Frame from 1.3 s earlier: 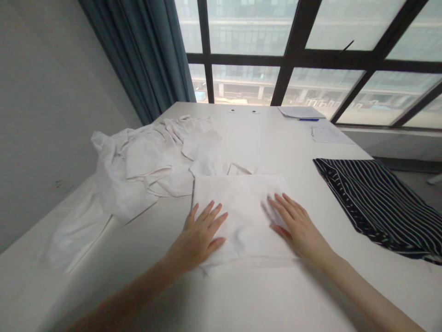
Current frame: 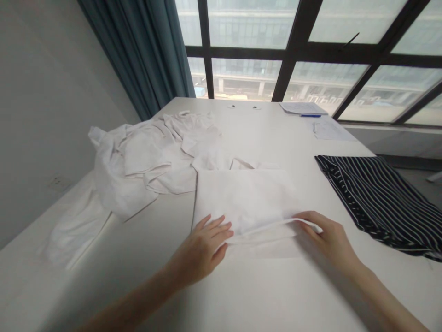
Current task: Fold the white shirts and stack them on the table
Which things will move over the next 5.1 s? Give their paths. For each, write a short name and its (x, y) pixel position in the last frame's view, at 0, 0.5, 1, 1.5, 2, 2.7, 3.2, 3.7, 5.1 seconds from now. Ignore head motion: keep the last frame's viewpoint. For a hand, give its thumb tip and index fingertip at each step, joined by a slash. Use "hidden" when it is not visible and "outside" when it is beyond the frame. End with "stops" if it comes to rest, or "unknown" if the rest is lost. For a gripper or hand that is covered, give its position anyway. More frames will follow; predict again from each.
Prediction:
left hand: (223, 243)/(235, 236) (247, 239)/(254, 233) (247, 246)/(254, 236) (249, 252)/(252, 237) (240, 253)/(245, 248) (222, 255)/(235, 247) (200, 252)/(213, 251) (201, 255)/(218, 250) (216, 269)/(220, 257)
right hand: (299, 222)/(294, 222) (293, 239)/(287, 213) (299, 241)/(286, 220) (305, 254)/(288, 248) (309, 260)/(296, 252) (287, 255)/(273, 249) (285, 255)/(278, 258) (284, 257)/(275, 257) (258, 254)/(249, 257)

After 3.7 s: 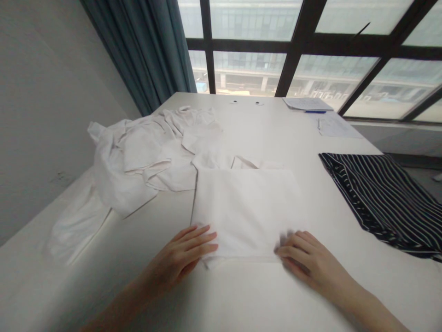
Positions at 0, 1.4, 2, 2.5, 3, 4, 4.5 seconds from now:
left hand: (201, 253)/(218, 249) (215, 268)/(220, 256) (198, 249)/(199, 258) (188, 257)/(191, 256) (210, 244)/(195, 256) (236, 264)/(246, 226) (237, 262)/(253, 245)
right hand: (285, 257)/(276, 257) (258, 253)/(250, 256) (256, 259)/(251, 260) (256, 259)/(254, 263) (261, 237)/(255, 238) (268, 258)/(258, 225) (255, 201)/(249, 187)

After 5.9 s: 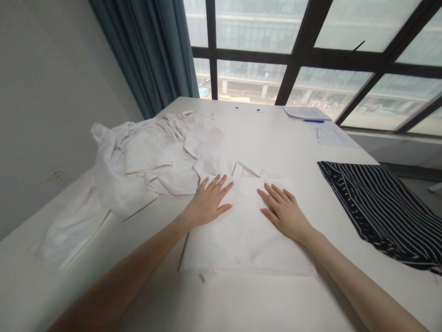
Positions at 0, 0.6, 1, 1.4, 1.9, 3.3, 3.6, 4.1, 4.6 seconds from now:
right hand: (264, 207)/(259, 191) (282, 182)/(280, 179) (282, 182)/(287, 177) (287, 180)/(292, 171) (286, 183)/(285, 182) (285, 185)/(284, 181) (283, 187)/(284, 181) (283, 186)/(283, 180) (287, 192)/(285, 184)

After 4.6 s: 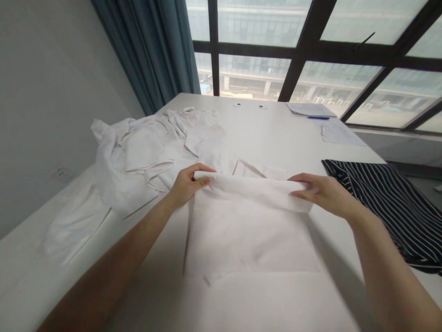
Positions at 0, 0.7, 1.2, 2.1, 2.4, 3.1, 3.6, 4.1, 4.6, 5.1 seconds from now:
folded white shirt: (251, 221) (248, 230) (248, 233) (248, 233) (247, 233) (247, 230) (251, 230) (254, 230) (257, 227) (257, 226)
left hand: (214, 180)/(213, 174) (233, 207)/(221, 200) (235, 207)/(228, 206) (243, 214)/(239, 204) (244, 210)/(237, 207) (228, 199)/(220, 202) (224, 197)/(210, 195) (226, 193)/(207, 193) (216, 177)/(204, 186) (215, 176)/(214, 179)
right hand: (290, 192)/(288, 184) (264, 202)/(269, 200) (253, 208)/(253, 206) (268, 207)/(263, 207) (268, 208)/(268, 204) (267, 204)/(276, 203) (264, 201)/(281, 202) (275, 194)/(292, 195) (281, 192)/(290, 190) (286, 190)/(291, 193)

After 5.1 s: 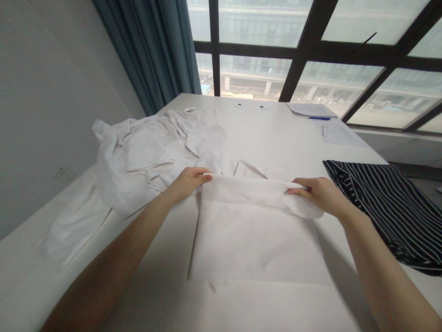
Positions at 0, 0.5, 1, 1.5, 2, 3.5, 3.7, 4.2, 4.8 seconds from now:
folded white shirt: (258, 227) (260, 226) (260, 223) (250, 208) (251, 209) (254, 210) stops
left hand: (216, 176)/(215, 179) (222, 185)/(221, 183) (222, 179)/(220, 177) (213, 182)/(222, 171) (229, 201)/(238, 187) (204, 212)/(205, 196) (204, 213)/(206, 196) (207, 214)/(209, 198) (206, 215)/(211, 198)
right hand: (287, 190)/(292, 194) (290, 191)/(291, 193) (299, 191)/(300, 190) (279, 187)/(269, 177) (268, 196)/(262, 181) (302, 213)/(300, 196) (302, 216)/(299, 198) (303, 211)/(300, 199) (304, 219)/(292, 207)

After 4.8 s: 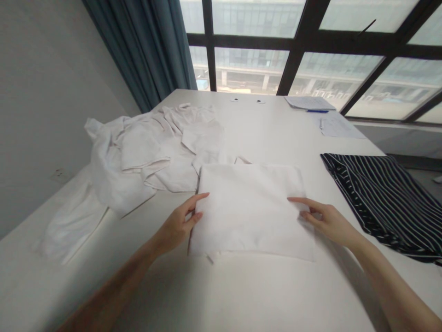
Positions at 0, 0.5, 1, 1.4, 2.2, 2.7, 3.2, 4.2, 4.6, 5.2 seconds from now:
left hand: (203, 211)/(208, 195) (207, 217)/(213, 200) (225, 254)/(241, 239) (227, 250)/(242, 248) (216, 254)/(237, 250) (229, 254)/(237, 253) (229, 255)/(248, 250) (241, 224)/(247, 222) (252, 247)/(269, 236) (245, 212)/(255, 204)
right hand: (301, 212)/(289, 201) (300, 212)/(294, 206) (281, 251)/(273, 250) (279, 253)/(274, 256) (279, 246)/(267, 242) (285, 240)/(270, 240) (255, 242)/(246, 218) (274, 195)/(264, 192) (262, 186)/(256, 172) (277, 177)/(280, 164)

